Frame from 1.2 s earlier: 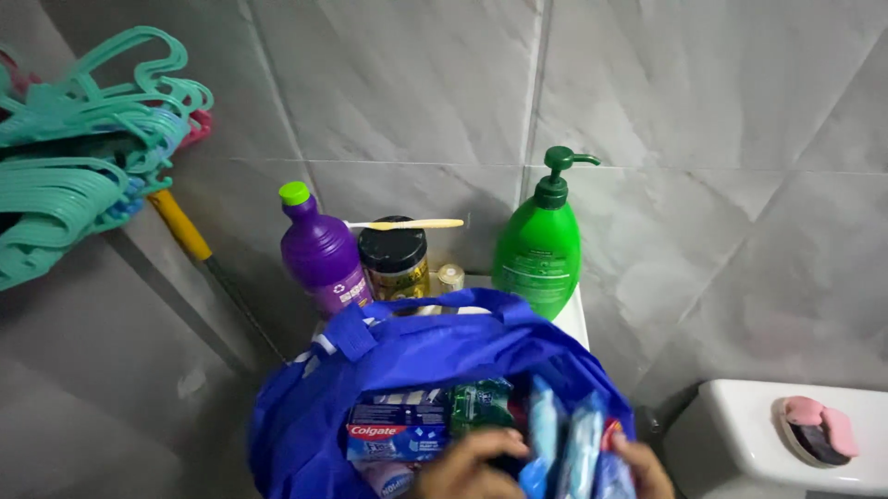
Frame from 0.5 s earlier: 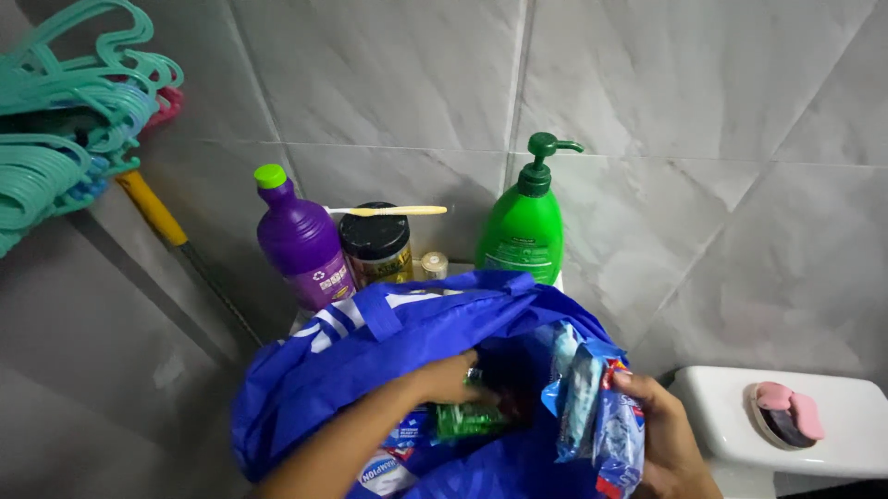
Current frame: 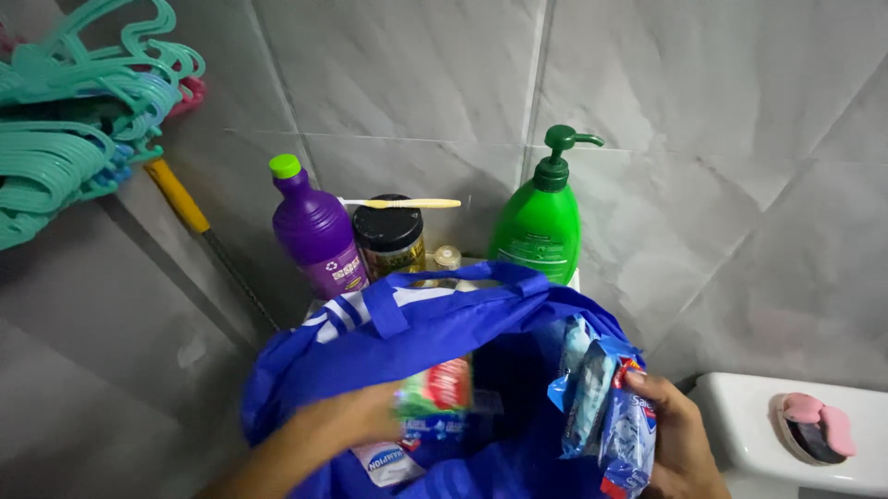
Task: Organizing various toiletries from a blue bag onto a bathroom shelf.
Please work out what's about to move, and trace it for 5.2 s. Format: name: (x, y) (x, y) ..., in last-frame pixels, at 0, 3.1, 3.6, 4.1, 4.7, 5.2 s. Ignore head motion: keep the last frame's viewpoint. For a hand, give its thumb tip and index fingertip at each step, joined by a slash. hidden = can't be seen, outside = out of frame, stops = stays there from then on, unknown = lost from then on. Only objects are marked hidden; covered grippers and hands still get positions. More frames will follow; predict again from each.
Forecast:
light blue soap packet: (590, 399) hidden hidden (170, 110) hidden outside
dark blue Safeguard soap packet: (627, 435) hidden hidden (222, 128) outside outside
left hand: (413, 441)/(445, 376) outside outside/(12, 192) unknown

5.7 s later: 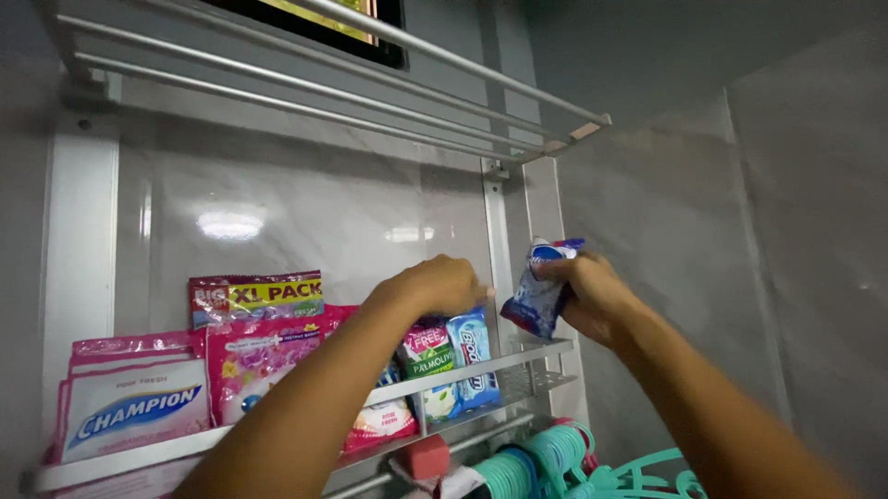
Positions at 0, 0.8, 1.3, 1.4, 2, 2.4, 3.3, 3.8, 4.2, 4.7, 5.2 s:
light blue soap packet: (473, 359) (462, 388) (462, 388) (462, 388) hidden hidden hidden hidden hidden hidden hidden
dark blue Safeguard soap packet: (542, 288) (475, 318) (449, 327) (452, 330) (452, 340) (449, 350) (446, 362) (461, 371) (461, 371) hidden hidden
green and pink Palmolive sachets: (431, 371) (423, 370) (421, 371) (421, 372) (412, 371) (408, 368) (407, 372) (407, 372) hidden hidden hidden
left hand: (492, 299)/(466, 298) (426, 357)/(425, 315) (417, 361)/(411, 313) (422, 360)/(413, 285) (446, 345)/(423, 319) (439, 343)/(425, 317) (433, 311)/(413, 305) (422, 351)/(423, 323) (499, 336)/(494, 292) outside outside
right hand: (540, 260)/(538, 256) (481, 310)/(472, 288) (462, 338)/(437, 294) (465, 347)/(441, 291) (470, 353)/(445, 296) (468, 347)/(440, 309) (458, 331)/(448, 324) (453, 344)/(439, 315) (560, 372)/(548, 321) unknown

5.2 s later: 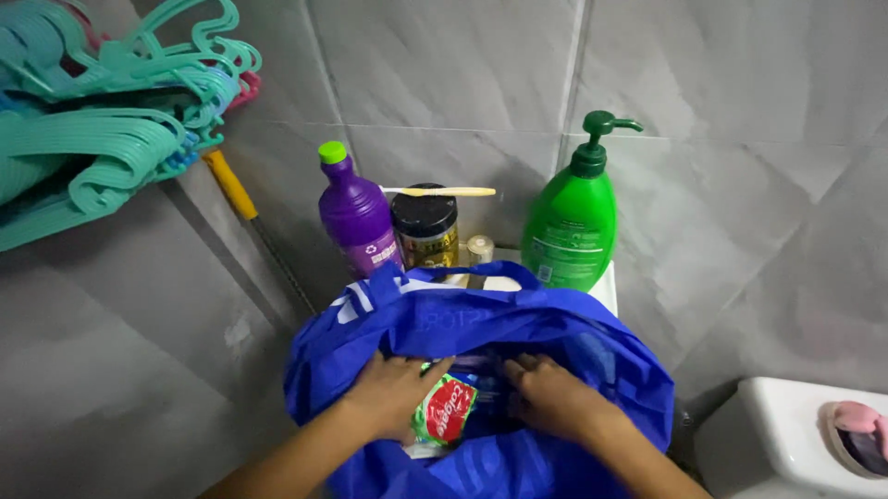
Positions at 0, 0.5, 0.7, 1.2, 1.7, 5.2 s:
green and red Colgate sachets: (443, 408) (418, 355) (416, 354) (453, 437) (439, 432) (439, 432)
blue Colgate toothpaste box: (481, 384) (441, 399) (458, 377) (514, 331) (501, 346) outside
white and navy toothpaste boxes: hidden hidden hidden (479, 370) (474, 380) outside
left hand: (401, 445)/(447, 358) (408, 383)/(426, 300) (397, 374)/(402, 311) (454, 411)/(435, 381) (480, 409)/(472, 394) unknown
right hand: (516, 406)/(510, 370) (509, 413)/(499, 365) (501, 397)/(493, 339) (524, 360)/(538, 313) (503, 371)/(540, 340) outside

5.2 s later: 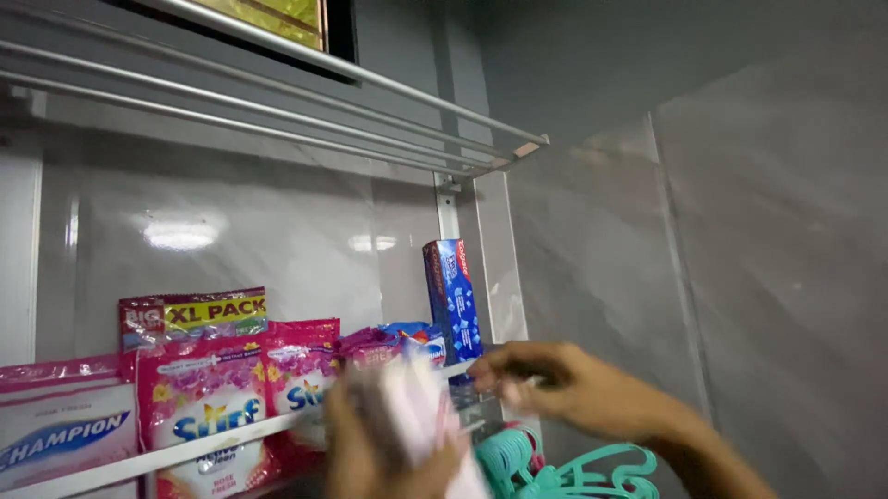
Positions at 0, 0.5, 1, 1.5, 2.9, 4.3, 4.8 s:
blue Colgate toothpaste box: (452, 301) (460, 338) (448, 290) (448, 298) hidden hidden hidden
white and navy toothpaste boxes: (416, 423) (464, 263) (428, 300) (429, 324) hidden hidden hidden
left hand: (460, 439)/(375, 359) (480, 263)/(435, 204) (437, 322)/(427, 275) (442, 313)/(421, 289) unknown
right hand: (497, 372)/(478, 370) (460, 312)/(483, 304) (448, 340)/(456, 336) (460, 353)/(468, 341) unknown

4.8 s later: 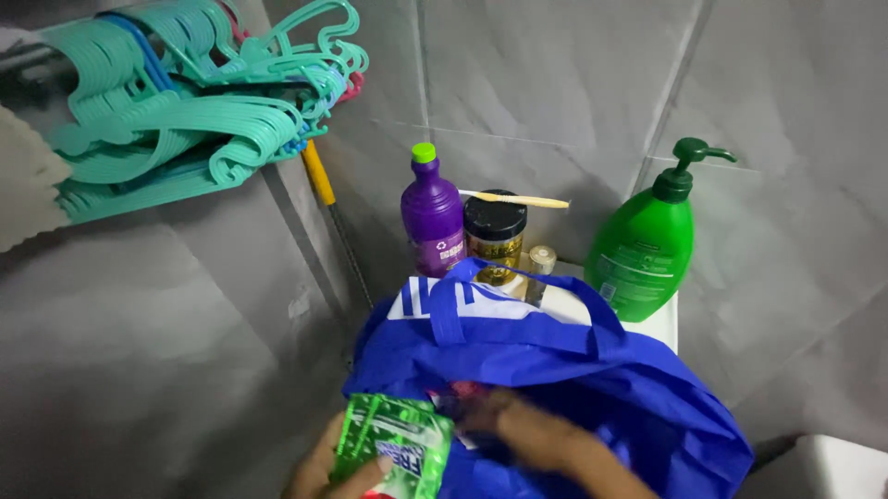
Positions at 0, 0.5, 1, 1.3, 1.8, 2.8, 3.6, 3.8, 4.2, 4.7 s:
green and red Colgate sachets: (394, 449) (415, 457) hidden hidden hidden hidden hidden hidden hidden (428, 421)
pink Champion sachet: (455, 405) (456, 396) (501, 389) (321, 318) hidden hidden hidden hidden hidden hidden
left hand: (378, 456)/(369, 404) (411, 452)/(397, 397) (423, 373)/(408, 343) (257, 359)/(268, 314) unknown
right hand: (506, 423)/(474, 407) (480, 455)/(470, 450) (526, 355)/(528, 341) (361, 291)/(378, 268) unknown

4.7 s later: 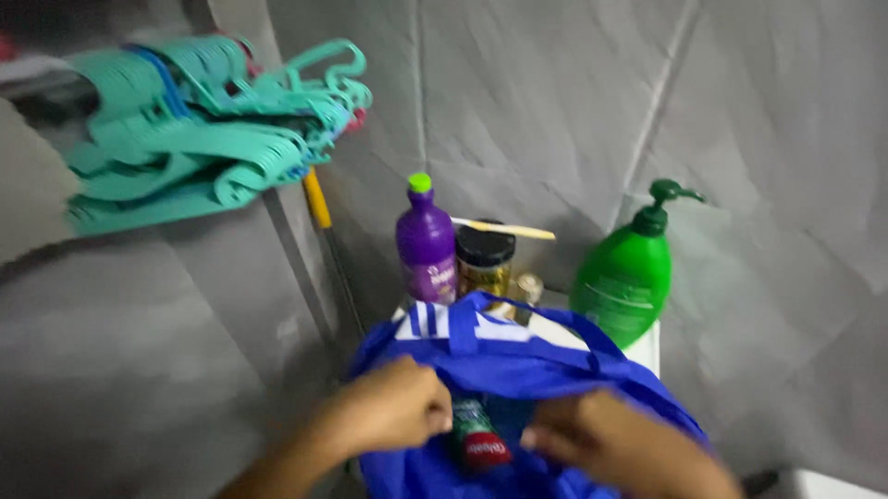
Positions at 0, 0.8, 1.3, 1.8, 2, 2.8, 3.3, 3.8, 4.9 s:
green and red Colgate sachets: (479, 434) (469, 437) (481, 429) (386, 261) (332, 199) outside outside outside outside
left hand: (444, 426)/(442, 424) (458, 425)/(446, 402) (458, 454)/(468, 403) (330, 305)/(312, 250) (270, 211)/(223, 111) outside outside outside outside
right hand: (525, 441)/(527, 436) (474, 480)/(511, 404) unknown

